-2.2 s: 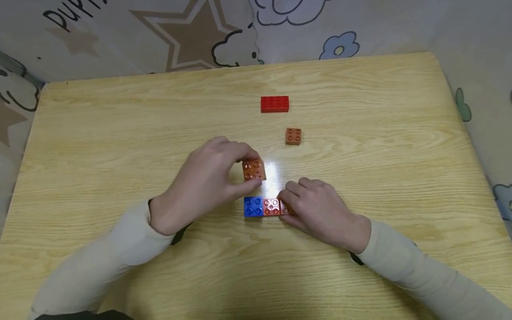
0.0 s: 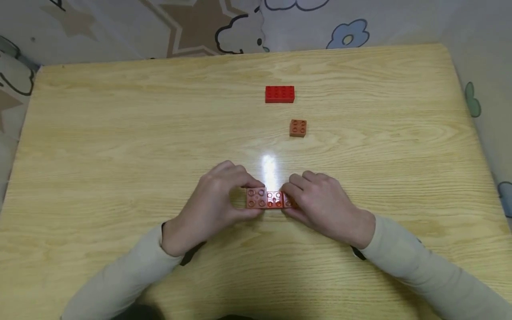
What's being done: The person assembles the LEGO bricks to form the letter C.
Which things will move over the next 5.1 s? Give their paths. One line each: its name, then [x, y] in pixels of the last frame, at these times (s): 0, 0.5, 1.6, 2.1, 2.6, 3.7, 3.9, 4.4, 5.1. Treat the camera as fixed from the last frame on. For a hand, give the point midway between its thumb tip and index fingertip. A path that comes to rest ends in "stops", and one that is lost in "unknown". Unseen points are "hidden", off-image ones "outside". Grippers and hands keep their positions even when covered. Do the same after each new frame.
long red LEGO brick: [280, 94] [280, 94] [280, 94] [280, 94] [277, 97] [281, 122] [281, 134] [281, 166] [271, 198]
right hand: [284, 199] [281, 200] [285, 106] [278, 97] [272, 98] [273, 123] [272, 135] [269, 165] [259, 194]

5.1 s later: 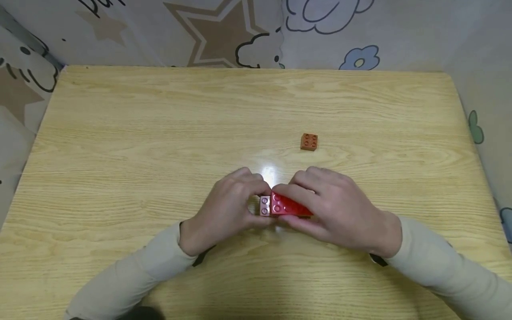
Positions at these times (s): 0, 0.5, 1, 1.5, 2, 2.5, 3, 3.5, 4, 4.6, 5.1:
orange square LEGO brick: [309, 141] [309, 141] [309, 141] [309, 141] [309, 141] [309, 141] [309, 141] [314, 149] [317, 190] [323, 202] [323, 200]
left hand: [273, 210] [273, 210] [274, 209] [275, 209] [284, 204] stops
right hand: [276, 201] [274, 205] [275, 204] [277, 206] [276, 206] [296, 184] [307, 143] [306, 152] [305, 192] [305, 204] [305, 205]

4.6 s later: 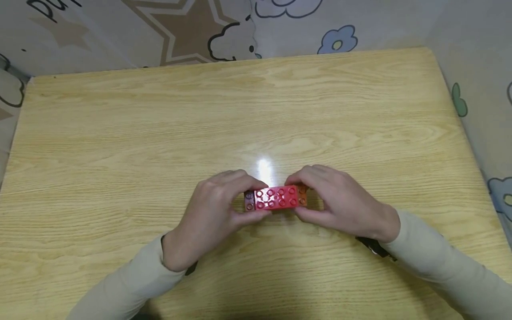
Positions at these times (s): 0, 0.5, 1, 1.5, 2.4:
right hand: [288, 197] [289, 198] [291, 201] [291, 191] [285, 188]

